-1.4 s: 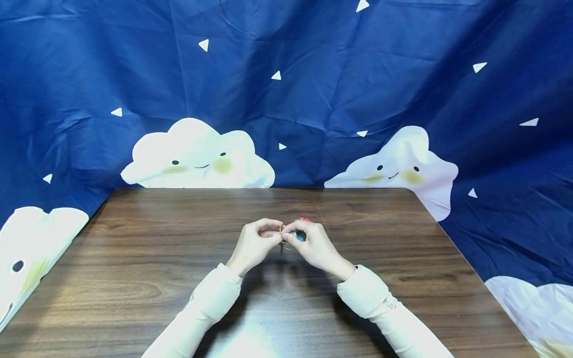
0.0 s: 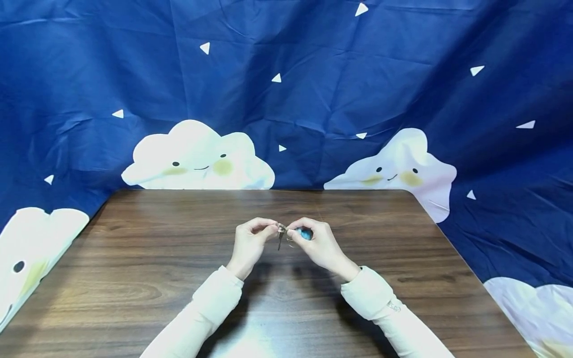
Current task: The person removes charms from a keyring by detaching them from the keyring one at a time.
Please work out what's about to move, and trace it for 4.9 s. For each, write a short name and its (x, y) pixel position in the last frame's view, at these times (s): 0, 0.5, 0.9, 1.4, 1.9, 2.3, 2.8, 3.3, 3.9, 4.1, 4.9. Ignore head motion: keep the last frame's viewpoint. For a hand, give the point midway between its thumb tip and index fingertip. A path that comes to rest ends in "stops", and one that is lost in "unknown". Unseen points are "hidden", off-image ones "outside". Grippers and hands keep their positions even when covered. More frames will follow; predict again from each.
left hand: (286, 224) (289, 231) (290, 237) (285, 230) (283, 227) (281, 225) (281, 224) (283, 227) (288, 236) (287, 235) (283, 230)

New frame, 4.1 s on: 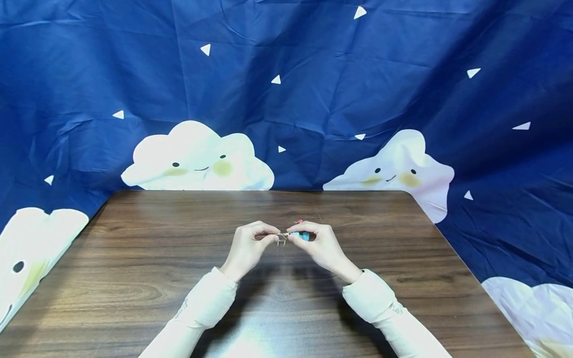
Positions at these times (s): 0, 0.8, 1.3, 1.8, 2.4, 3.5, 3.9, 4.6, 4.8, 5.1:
left hand: (286, 235) (283, 230) (283, 228) (282, 226) (286, 232) (279, 226) stops

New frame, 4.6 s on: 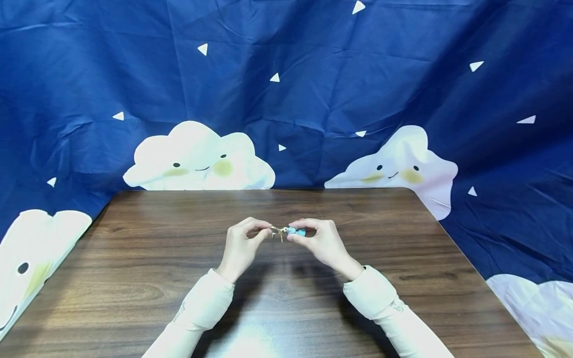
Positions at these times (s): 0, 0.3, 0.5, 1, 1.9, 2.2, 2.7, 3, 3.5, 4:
metal key on keyring: (273, 235) (272, 234) (271, 233) (271, 233) (271, 231) (271, 230) (265, 220) (254, 219) (258, 220) hidden
light blue charm with metal clasp: (295, 232) (295, 232) (293, 231) (294, 231) (294, 231) (293, 230) (297, 230) (304, 229) (308, 220) hidden
left hand: (278, 227) (277, 226) (276, 226) (275, 224) (276, 222) (275, 221) (265, 215) (257, 210) (266, 210) unknown
right hand: (294, 232) (294, 232) (293, 231) (293, 232) (294, 230) (294, 231) (298, 231) (304, 228) (308, 221) unknown

